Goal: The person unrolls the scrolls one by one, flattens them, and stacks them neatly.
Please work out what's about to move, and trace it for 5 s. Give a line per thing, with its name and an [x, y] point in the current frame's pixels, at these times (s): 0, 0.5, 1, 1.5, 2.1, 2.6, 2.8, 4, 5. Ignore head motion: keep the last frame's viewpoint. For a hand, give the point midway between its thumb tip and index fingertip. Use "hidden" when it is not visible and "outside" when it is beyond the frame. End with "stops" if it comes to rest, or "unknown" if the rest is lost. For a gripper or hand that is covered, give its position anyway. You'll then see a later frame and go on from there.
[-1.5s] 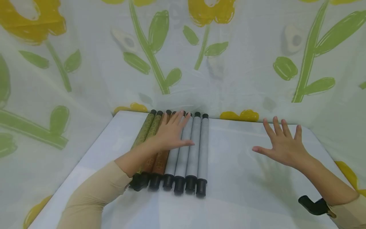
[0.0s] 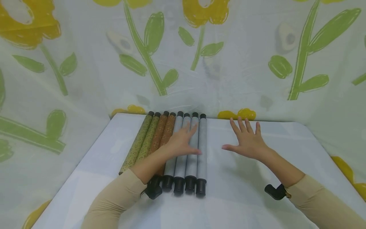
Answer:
gray scroll with black end caps: [197, 149] [197, 149] [197, 149] [197, 149] [199, 149] [201, 149] [203, 151] [215, 159] [245, 160]
left hand: [199, 138] [201, 141] [199, 141] [199, 144] [201, 145] [202, 145] [204, 148] [219, 154] [247, 155]
right hand: [227, 133] [219, 134] [210, 134] [204, 136] [200, 137] [199, 138] [201, 141] [213, 148] [243, 148]

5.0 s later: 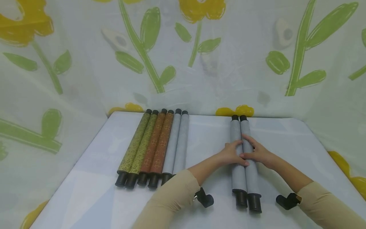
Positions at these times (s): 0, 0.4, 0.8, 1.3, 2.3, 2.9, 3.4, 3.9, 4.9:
gray scroll with black end caps: [243, 156] [250, 152] stops
left hand: [245, 152] [251, 149] [251, 150] [251, 150] [250, 149] [246, 152] [243, 151] [239, 151] [232, 151]
right hand: [241, 145] [248, 142] [247, 142] [248, 143] [252, 145] [253, 148] [260, 147] [259, 151] [268, 154]

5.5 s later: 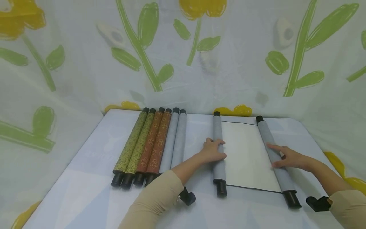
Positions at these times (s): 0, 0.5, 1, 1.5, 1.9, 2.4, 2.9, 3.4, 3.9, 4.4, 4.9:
gray scroll with black end caps: [246, 153] [243, 152] [244, 153] [244, 152] [244, 151] [244, 151] [244, 151] [245, 151] [245, 151] [251, 152] [256, 152]
left hand: [223, 150] [220, 149] [218, 149] [217, 150] [216, 149] [215, 149] [210, 148] [206, 146] [209, 147] [213, 147] [217, 146]
right hand: [268, 155] [268, 157] [271, 157] [272, 159] [274, 156] [278, 157] [280, 158] [287, 156] [285, 158] [292, 157] [298, 157]

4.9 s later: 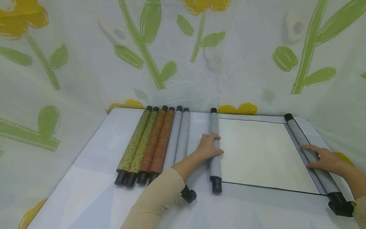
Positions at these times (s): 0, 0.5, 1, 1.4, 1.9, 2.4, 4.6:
left hand: [221, 145] [218, 144] [218, 145] [217, 146] [217, 146] [214, 144] [205, 145]

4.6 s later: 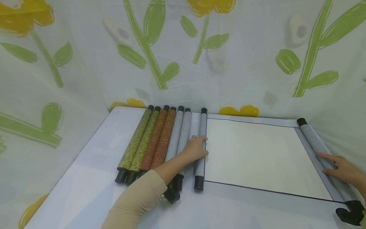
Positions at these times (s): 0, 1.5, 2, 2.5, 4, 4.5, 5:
left hand: [206, 146] [203, 146] [201, 146] [198, 146] [219, 149] [213, 148] [212, 149]

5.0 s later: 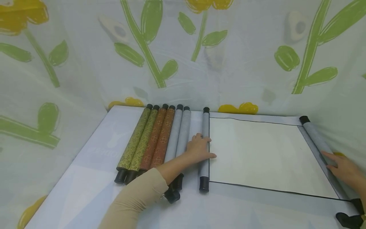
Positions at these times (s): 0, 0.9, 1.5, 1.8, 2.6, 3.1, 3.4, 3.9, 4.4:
left hand: [212, 148] [206, 147] [203, 146] [205, 146] [205, 144] [202, 140] [199, 137] [188, 133] [174, 131]
right hand: [328, 158] [329, 157] [330, 157] [330, 160] [316, 151] [302, 145] [291, 142] [275, 138] [251, 134]

